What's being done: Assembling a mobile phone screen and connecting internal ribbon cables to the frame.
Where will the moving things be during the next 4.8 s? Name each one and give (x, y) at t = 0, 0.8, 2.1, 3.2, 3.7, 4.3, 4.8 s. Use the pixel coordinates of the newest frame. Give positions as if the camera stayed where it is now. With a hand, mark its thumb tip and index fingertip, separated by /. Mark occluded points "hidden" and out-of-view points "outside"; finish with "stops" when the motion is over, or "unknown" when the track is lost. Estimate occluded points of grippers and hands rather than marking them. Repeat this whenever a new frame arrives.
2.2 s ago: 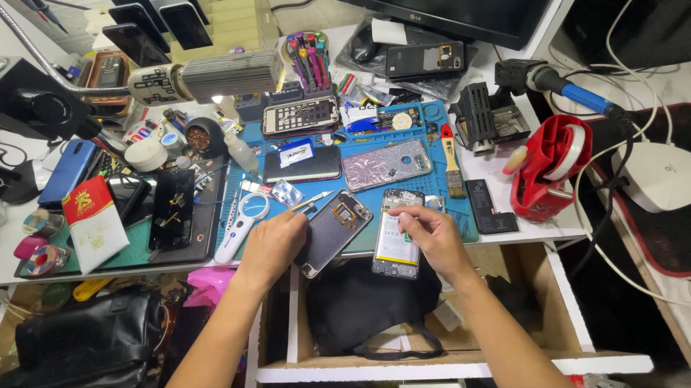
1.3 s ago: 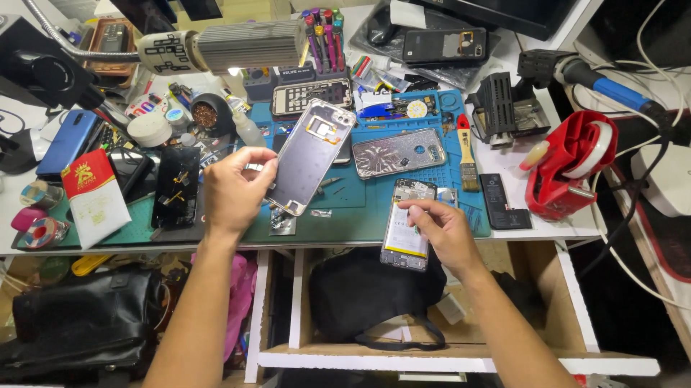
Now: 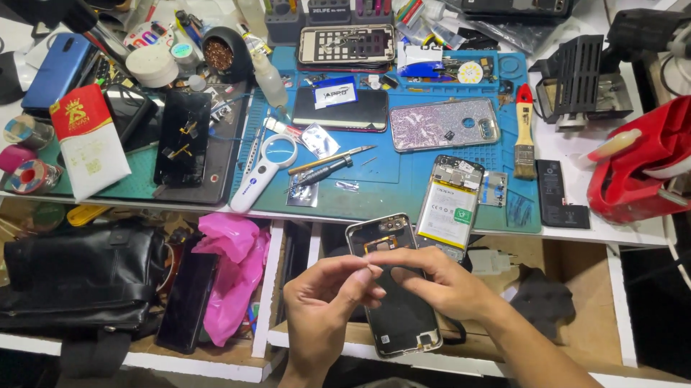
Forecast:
phone back cover with orange ribbon cable: (394, 287) (405, 278) (419, 335) (435, 250) (431, 252) (425, 258) (429, 262)
left hand: (368, 272)/(370, 265) (390, 281)/(391, 268) (389, 268)/(383, 276) (375, 233)/(375, 232) (388, 231)/(392, 226) stops
right hand: (399, 277)/(368, 261) (403, 269)/(392, 280) (405, 325)/(443, 314) (467, 276)/(409, 214) (446, 288)/(409, 214) (432, 314)/(412, 221) (439, 311)/(413, 221)

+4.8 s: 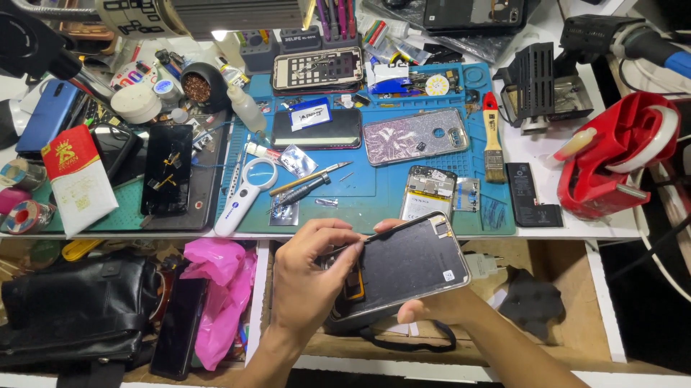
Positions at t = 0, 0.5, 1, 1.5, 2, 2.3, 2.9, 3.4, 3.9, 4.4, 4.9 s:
phone back cover with orange ribbon cable: (397, 271) (396, 274) (396, 322) (355, 330) (389, 292) (400, 285) (399, 274) (398, 274) (401, 273) (401, 278) (402, 280)
left hand: (358, 244)/(360, 241) (356, 249)/(357, 252) (353, 277)/(341, 274) (338, 324)/(331, 321) (348, 265)/(345, 263) (358, 267)/(360, 271) (363, 260)/(364, 264) (363, 257)/(367, 260) (364, 257)/(369, 264) (364, 262)/(362, 266) (364, 263)/(362, 269)
right hand: (405, 317)/(382, 232) (408, 320)/(377, 236) (367, 365)/(371, 295) (363, 370)/(359, 370) (392, 361)/(371, 259) (432, 318)/(376, 248) (427, 281)/(374, 240) (422, 283)/(374, 244) (422, 288)/(375, 245) (429, 296)/(375, 249) (428, 307)/(376, 251)

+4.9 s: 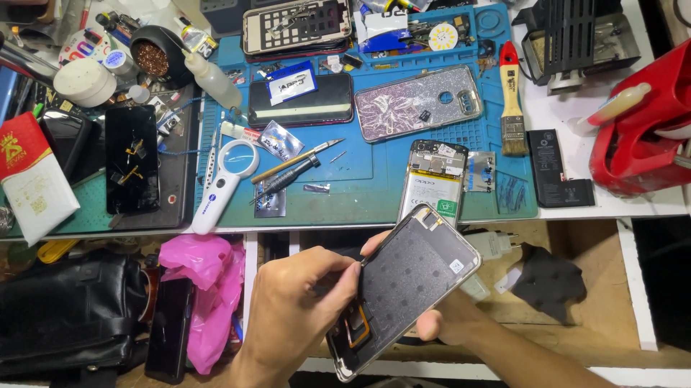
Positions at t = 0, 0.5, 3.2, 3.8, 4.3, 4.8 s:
phone back cover with orange ribbon cable: (402, 290) (395, 289) (398, 271) (346, 288) (355, 333) (370, 335)
left hand: (356, 268)/(354, 274) (352, 270)/(359, 275) (299, 311)/(310, 229) (240, 315)/(279, 232) (295, 350)/(309, 265) (327, 360)/(326, 269)
right hand: (434, 335)/(370, 252) (435, 315)/(366, 251) unknown

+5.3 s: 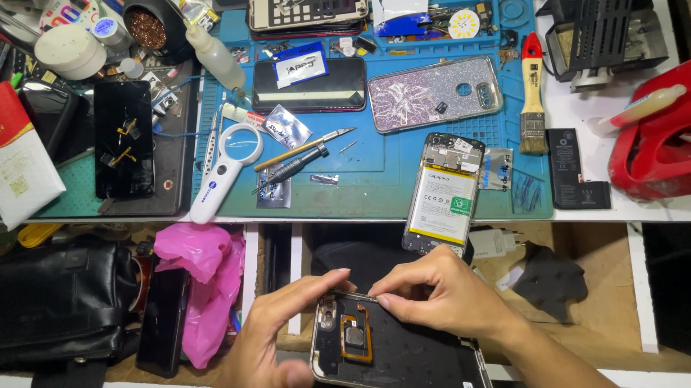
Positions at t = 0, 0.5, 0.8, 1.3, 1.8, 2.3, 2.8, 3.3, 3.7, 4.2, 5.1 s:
phone back cover with orange ribbon cable: (395, 347) (399, 359) (399, 359) (400, 357) (407, 349) (399, 347) (391, 294) (373, 284) (368, 286) (356, 285) (389, 347)
left hand: (298, 372)/(346, 274) (366, 306)/(336, 312) (369, 298)/(330, 307) (360, 301)/(346, 315) (366, 300)/(353, 314) (368, 296)/(358, 308) (287, 271)/(335, 207) (381, 302)/(370, 249) (370, 305)/(367, 238) (344, 303)/(348, 254) (309, 301)/(324, 293)
right hand: (380, 300)/(366, 301) (378, 309)/(383, 285) (380, 308)/(386, 283) (380, 310)/(387, 285) (379, 304)/(391, 279) (378, 301)/(392, 279) (395, 253)/(409, 242) (394, 245)/(406, 238) (404, 253)/(403, 235) (391, 260)/(380, 238) (399, 299)/(377, 296)

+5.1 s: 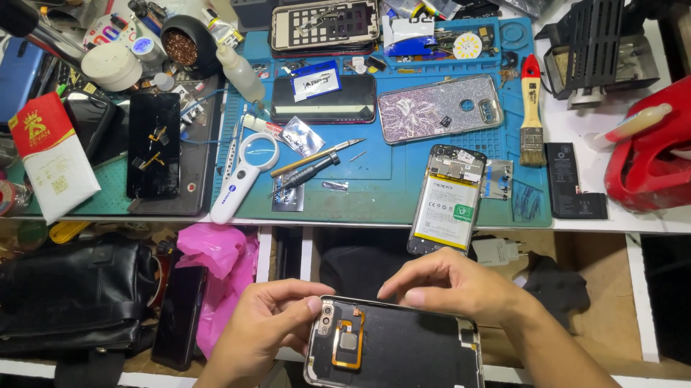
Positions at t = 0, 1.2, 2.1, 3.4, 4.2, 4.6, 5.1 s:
phone back cover with orange ribbon cable: (394, 346) (420, 281) (412, 279) (415, 287) (414, 288) (418, 284) (420, 285)
left hand: (320, 301)/(334, 295) (337, 291)/(344, 283) (367, 264)/(373, 270) (372, 269)/(371, 275) (369, 277)/(371, 284) (372, 280)/(377, 290) (374, 281)/(376, 296)
right hand: (405, 301)/(383, 298) (438, 316)/(385, 238) (410, 314)/(377, 242) unknown

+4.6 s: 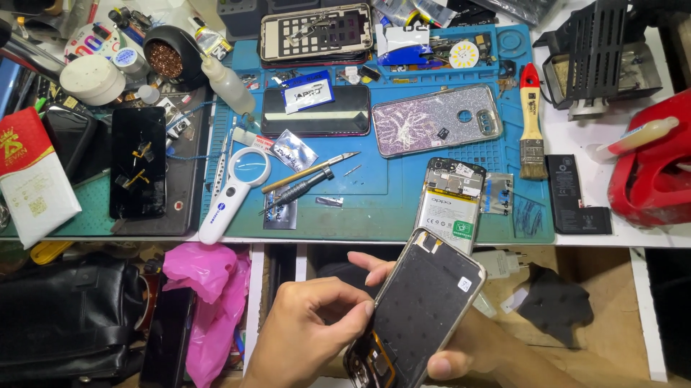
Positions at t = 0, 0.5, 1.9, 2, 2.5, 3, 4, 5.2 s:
phone back cover with orange ribbon cable: (417, 313) (419, 313) (429, 303) (434, 298) (418, 289) (373, 331) (400, 369) (401, 383)
left hand: (368, 305)/(373, 315) (370, 305)/(373, 320) (357, 294)/(368, 280) (332, 284)/(357, 263) (366, 356)/(328, 253) outside/(268, 254) outside/(324, 261) (373, 335)/(334, 336)
right hand: (433, 363)/(374, 280) (439, 364)/(375, 284) (446, 352)/(390, 255) (454, 349)/(398, 248) (434, 345)/(396, 244) (428, 261)/(400, 245) (387, 324)/(381, 327) (382, 336)/(383, 344)

